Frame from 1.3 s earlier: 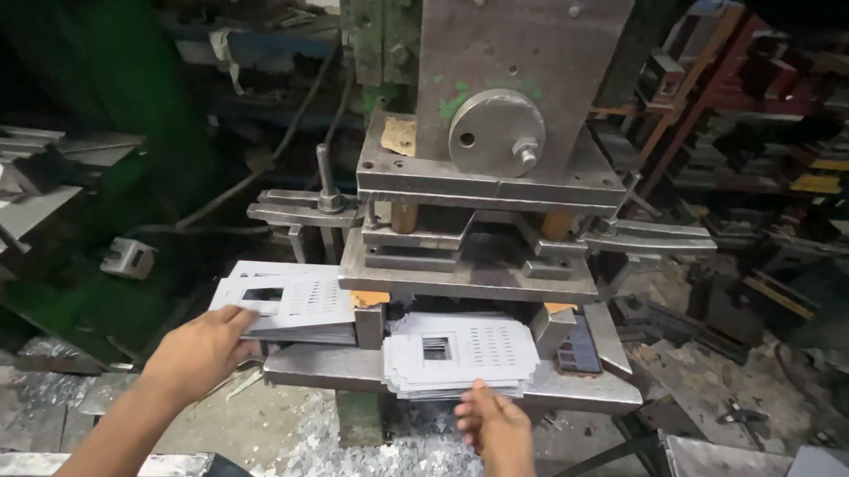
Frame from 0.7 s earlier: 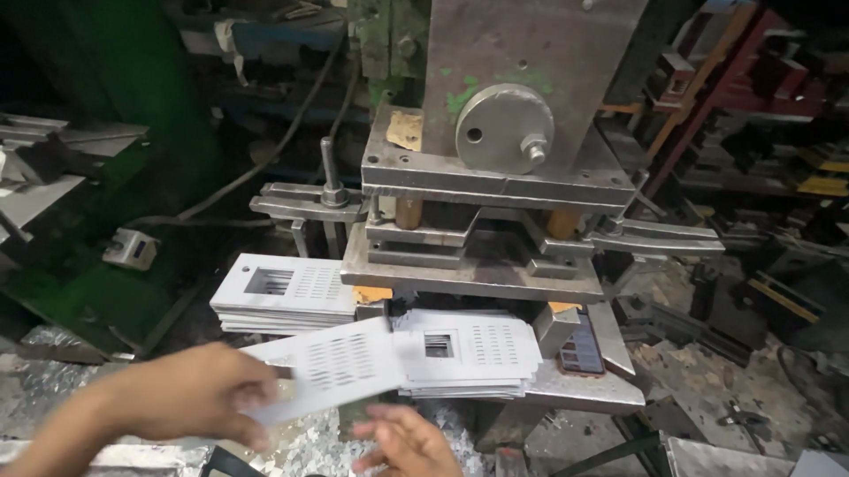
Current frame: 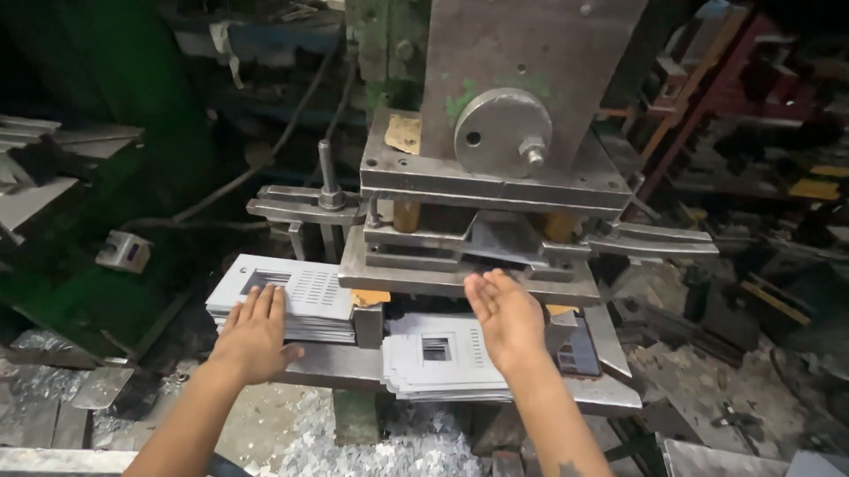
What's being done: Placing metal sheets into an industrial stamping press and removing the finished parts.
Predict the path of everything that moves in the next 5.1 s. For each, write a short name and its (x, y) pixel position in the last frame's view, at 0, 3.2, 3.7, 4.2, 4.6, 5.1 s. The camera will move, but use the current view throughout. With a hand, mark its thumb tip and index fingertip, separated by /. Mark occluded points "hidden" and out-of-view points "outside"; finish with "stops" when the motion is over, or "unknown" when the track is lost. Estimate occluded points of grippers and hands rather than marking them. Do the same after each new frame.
slotted metal sheet: (501, 244) hidden hidden (510, 222) (476, 220) (481, 231)
slotted metal sheet: (287, 288) (287, 288) (287, 288) (287, 288) (254, 294) (257, 298)
left hand: (300, 350)/(275, 288) (300, 313)/(311, 312) (276, 325)/(292, 307) (231, 308)/(193, 287) (173, 323)/(178, 322) (163, 326)/(177, 339)

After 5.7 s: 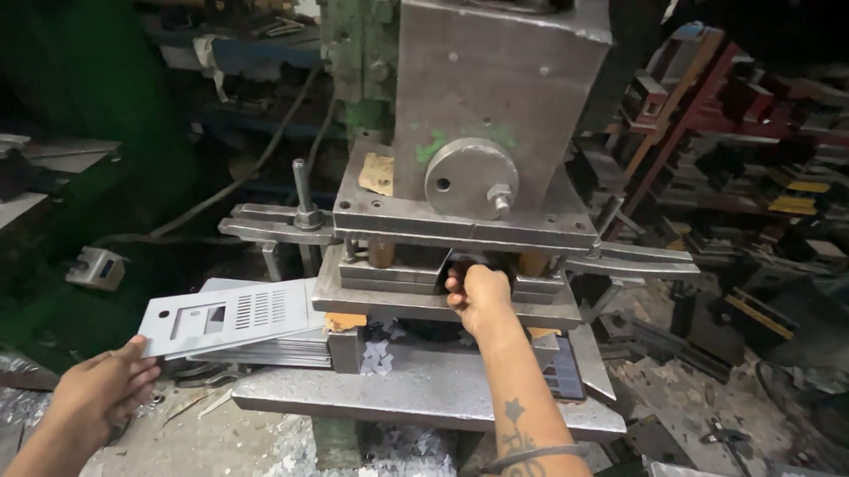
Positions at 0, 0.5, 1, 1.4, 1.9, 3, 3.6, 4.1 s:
slotted metal sheet: (475, 266) (437, 315) (425, 357) (433, 340) (439, 332) (426, 378) stops
slotted metal sheet: (231, 318) (178, 347) (184, 343) (182, 341) (185, 344) (178, 345) (445, 312) (469, 257)
left hand: (139, 344)/(147, 361) (82, 396)/(100, 398) (94, 399)/(110, 403) (92, 404)/(102, 409) (100, 400)/(114, 400) (85, 408)/(97, 408) (363, 326)/(375, 331) (280, 394)/(296, 392)
right hand: (467, 272)/(458, 266) (468, 343)/(457, 345) (444, 380)/(437, 382) (449, 359)/(441, 359) (452, 346)/(445, 346) (449, 399)/(443, 400) (451, 349)/(436, 349) (462, 270)/(449, 272)

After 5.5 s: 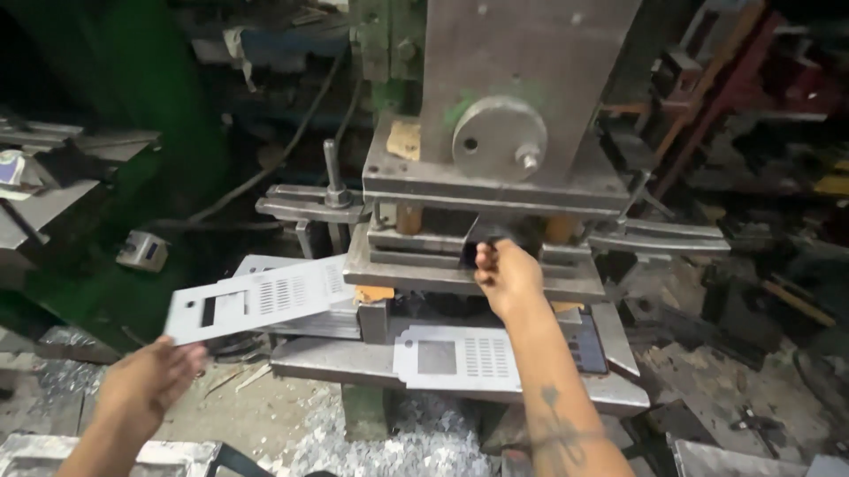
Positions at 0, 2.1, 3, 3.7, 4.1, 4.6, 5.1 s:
slotted metal sheet: (499, 238) (465, 367) (465, 367) hidden hidden hidden hidden
slotted metal sheet: (252, 302) (504, 245) (503, 249) (464, 351) (458, 364) stops
slotted metal sheet: hidden (288, 304) (275, 310) (267, 326) (466, 289) (504, 244) (503, 246)
right hand: (496, 260)/(490, 254) (492, 260)/(486, 255) (493, 256)/(484, 252) (489, 386)/(483, 388) (479, 344)/(466, 335) (490, 258)/(478, 265) (491, 262)/(482, 256)

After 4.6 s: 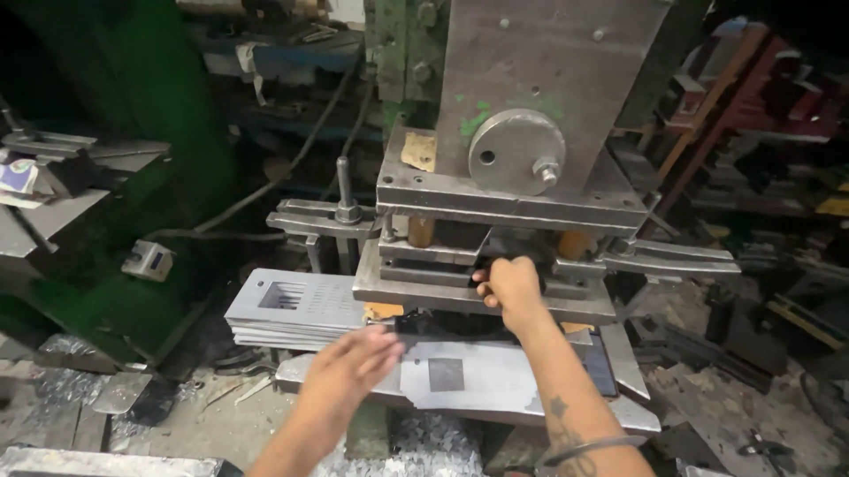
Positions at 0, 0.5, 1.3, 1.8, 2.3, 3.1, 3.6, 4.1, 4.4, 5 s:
slotted metal sheet: (509, 256) (509, 258) (505, 262) (481, 364) (468, 380) (468, 380) (468, 380) (468, 380) (468, 380) hidden
slotted metal sheet: (300, 299) (300, 299) (271, 319) (245, 338) (489, 315) (510, 263) (511, 256) (510, 262) (510, 264) (466, 378)
slotted metal sheet: hidden hidden hidden hidden (298, 301) (298, 301) (298, 301) (298, 301) (299, 301) (224, 306)
left hand: (374, 332)/(383, 328) (222, 304)/(211, 323) (202, 367)/(215, 369) (155, 397)/(174, 393) (398, 311)/(415, 313) (271, 402)/(282, 401) (227, 336)/(220, 341) (281, 343)/(242, 326) (256, 318)/(220, 316) (140, 342)/(145, 337)
right hand: (496, 269)/(483, 276) (496, 274)/(487, 267) (497, 267)/(487, 259) (510, 392)/(499, 398) (490, 354)/(478, 350) (508, 273)/(500, 264) (495, 268)/(490, 270) (499, 271)/(489, 266) (501, 279)/(498, 284) (492, 422)/(484, 437)

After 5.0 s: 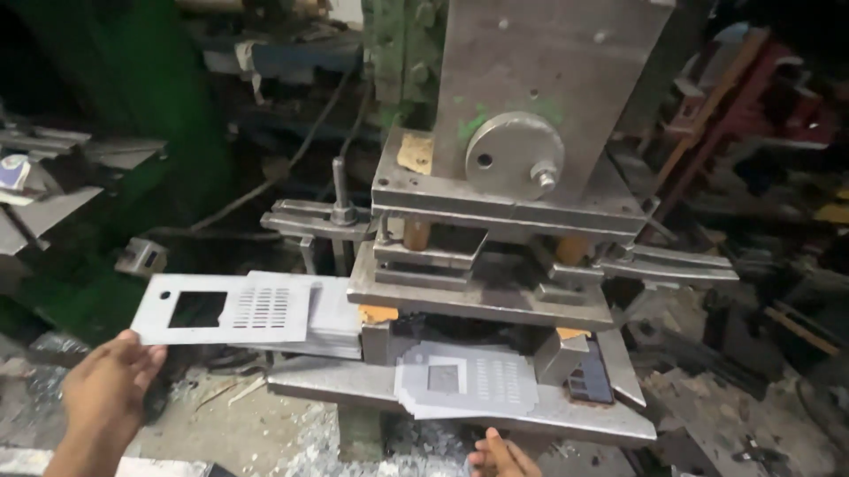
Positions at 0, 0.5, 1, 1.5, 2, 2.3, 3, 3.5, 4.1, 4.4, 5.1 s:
slotted metal sheet: (223, 309) (475, 326) (508, 262) (507, 263) (506, 272) (481, 287) (466, 386) stops
slotted metal sheet: hidden (297, 306) (297, 306) (297, 306) (293, 311) (271, 335) (487, 310) (510, 261) (512, 262) (513, 263) (491, 299)
slotted metal sheet: hidden hidden hidden hidden hidden hidden (298, 306) (298, 306) (297, 305) (266, 310) (238, 317)
left hand: (138, 345)/(143, 339) (375, 335)/(390, 333) (348, 370)/(363, 369) (229, 316)/(208, 314) (240, 335)/(220, 329) (187, 371)/(200, 371) (401, 313)/(412, 314) (310, 340)/(321, 343) (233, 318)/(223, 326) (197, 328)/(199, 330) (151, 371)/(166, 368)
right hand: (491, 429)/(482, 444) (478, 372)/(465, 367) (493, 274)/(488, 272) (488, 272)/(486, 275) (496, 274)/(490, 271) (499, 303)/(494, 308) (483, 358)/(473, 349) (499, 276)/(487, 283) (502, 280)/(494, 275) (503, 280)/(493, 276) (520, 323)/(508, 327)

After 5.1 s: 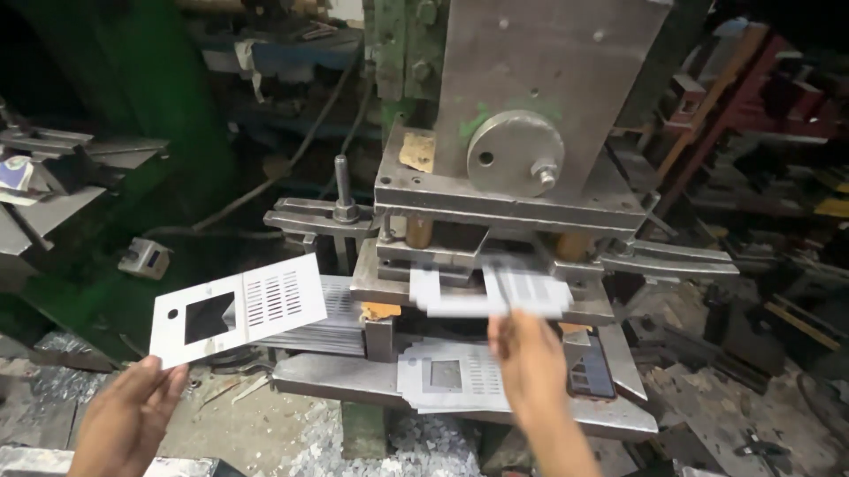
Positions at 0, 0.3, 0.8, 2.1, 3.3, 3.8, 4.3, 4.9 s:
slotted metal sheet: (490, 290) (477, 370) (467, 376) (467, 376) (467, 376) (467, 376) hidden hidden
slotted metal sheet: (239, 310) (378, 319) (518, 253) (510, 257) (508, 264) (486, 295) (468, 369) (468, 369)
slotted metal sheet: hidden hidden (302, 297) (298, 299) (297, 302) (279, 313) (318, 345) (498, 275)
left hand: (154, 363)/(168, 360) (273, 343)/(293, 342) (409, 282)/(423, 283) (270, 333)/(280, 311) (273, 335)/(277, 315) (256, 359)/(255, 338) (288, 418)/(296, 382) (319, 360)/(302, 291)
right hand: (518, 314)/(507, 318) (505, 407)/(492, 410) (505, 271)/(491, 271) (504, 273)/(494, 269) (499, 273)/(488, 269) (509, 325)/(499, 331) (453, 420)/(442, 414) (523, 280)/(513, 288)

